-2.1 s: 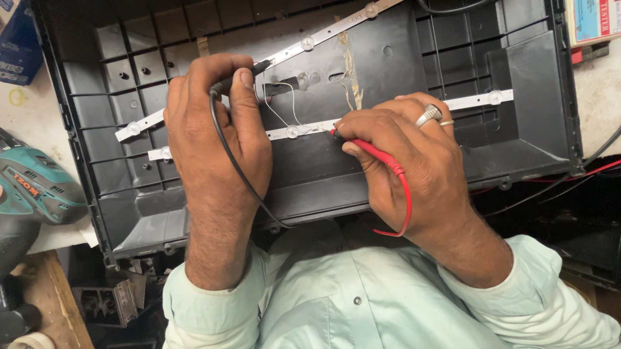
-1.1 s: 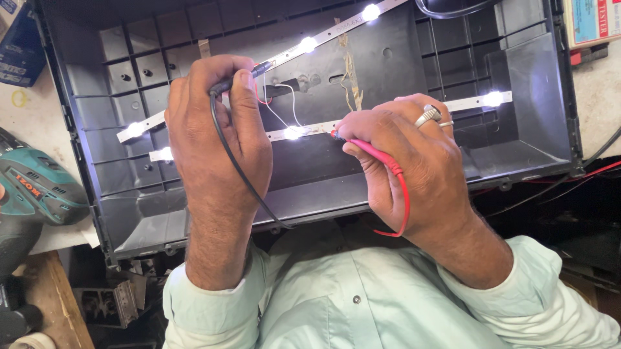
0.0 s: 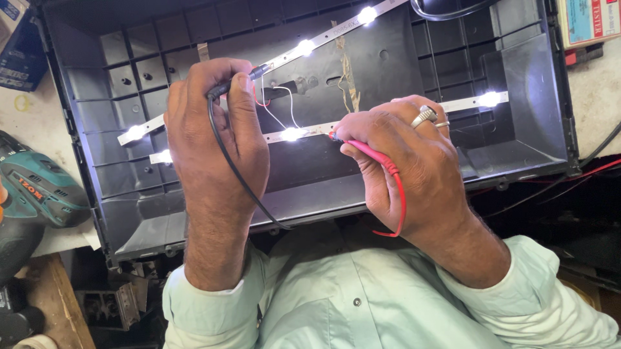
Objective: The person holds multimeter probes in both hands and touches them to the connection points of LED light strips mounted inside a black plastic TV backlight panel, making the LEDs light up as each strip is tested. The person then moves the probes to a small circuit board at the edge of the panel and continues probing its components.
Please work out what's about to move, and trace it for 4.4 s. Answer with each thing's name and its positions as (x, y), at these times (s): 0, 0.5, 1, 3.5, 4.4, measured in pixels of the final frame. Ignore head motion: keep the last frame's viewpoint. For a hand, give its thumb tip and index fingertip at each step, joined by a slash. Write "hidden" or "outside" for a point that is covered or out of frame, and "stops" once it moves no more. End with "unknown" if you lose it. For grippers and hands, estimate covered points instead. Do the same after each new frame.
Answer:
red multimeter probe: (365, 150) (365, 150) (369, 152) hidden (611, 40)
black plastic TV backlight panel with LED strips: (305, 98) (305, 98) (305, 98) outside outside
left hand: (240, 79)/(245, 81) (239, 82)/(244, 80) (233, 80)/(238, 74) (267, 1)/outside (166, 266)/(107, 288)

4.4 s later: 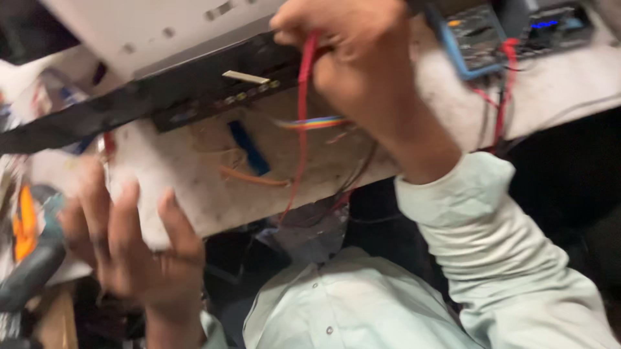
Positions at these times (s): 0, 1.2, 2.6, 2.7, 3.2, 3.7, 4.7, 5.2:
red multimeter probe: (311, 43) (346, 102) (386, 24) (375, 66) (369, 108) (316, 194) (291, 180) (214, 110)
black multimeter probe: hidden (224, 188) (156, 192) (163, 219) (126, 219) (166, 247) (97, 267) (77, 228)
black plastic TV backlight panel with LED strips: (209, 44) (236, 107) (241, 52) (246, 83) (250, 90) (250, 90) (250, 90) (250, 82)
small blue circuit board: (248, 147) (248, 147) (236, 135) (236, 159) (207, 191) (202, 200) (193, 217) (167, 207)
left hand: (163, 197)/(131, 194) (256, 205)/(251, 191) (201, 186)/(198, 172) (202, 199)/(202, 186) (190, 201)/(190, 184) (205, 243)/(198, 227) (184, 235)/(164, 227) (163, 220)/(138, 207)
right hand: (306, 34)/(289, 26) (351, 101)/(331, 96) (346, 54)/(343, 46) (337, 85)/(336, 80) (315, 126)/(323, 115) (314, 233)/(297, 201) (256, 196)/(263, 179) (217, 126)/(191, 121)

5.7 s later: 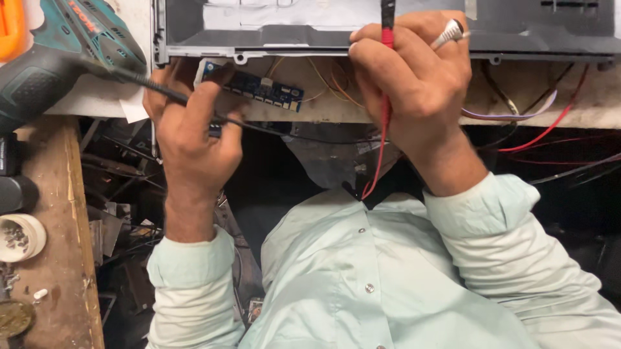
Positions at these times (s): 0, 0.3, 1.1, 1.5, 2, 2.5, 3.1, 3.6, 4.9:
red multimeter probe: (387, 48) (427, 137) (345, 127) (327, 158) (314, 157) (219, 119) (230, 108) stops
black multimeter probe: (163, 90) (183, 160) (231, 123) (344, 163) (361, 174) (382, 128) (348, 115) stops
black plastic TV backlight panel with LED strips: (393, 10) outside stops
left hand: (232, 112)/(223, 83) (210, 189)/(191, 128) (250, 122)/(245, 105) (317, 162)/(308, 151) (306, 186)/(307, 174) (228, 121)/(221, 105) (243, 103)/(238, 95) stops
right hand: (360, 51)/(360, 47) (395, 145)/(400, 95) (324, 125)/(324, 103) (336, 175)/(332, 147) (332, 170)/(361, 158) (356, 125)/(361, 110) (326, 123)/(329, 97) (324, 124)/(324, 99) (323, 125)/(324, 100)

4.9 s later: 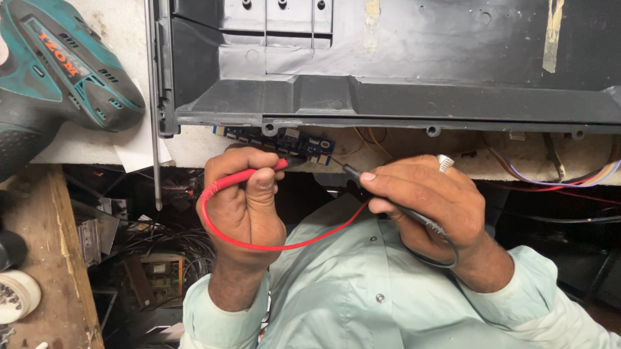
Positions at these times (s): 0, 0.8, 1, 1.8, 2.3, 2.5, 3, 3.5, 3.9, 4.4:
right hand: (364, 202)/(370, 179) (361, 186)/(368, 172) (361, 186)/(368, 171) (358, 191)/(365, 173) (361, 192)/(364, 174) stops

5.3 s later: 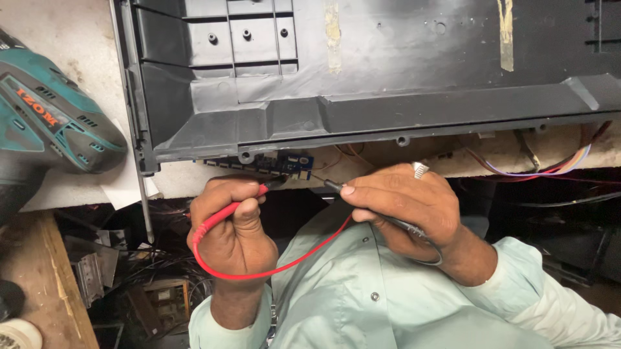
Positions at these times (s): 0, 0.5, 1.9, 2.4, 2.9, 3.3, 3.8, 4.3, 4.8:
black multimeter probe: (376, 207) (373, 207) outside outside outside outside outside outside outside
right hand: (347, 211)/(349, 191) (347, 208)/(346, 192) outside outside outside outside outside outside outside

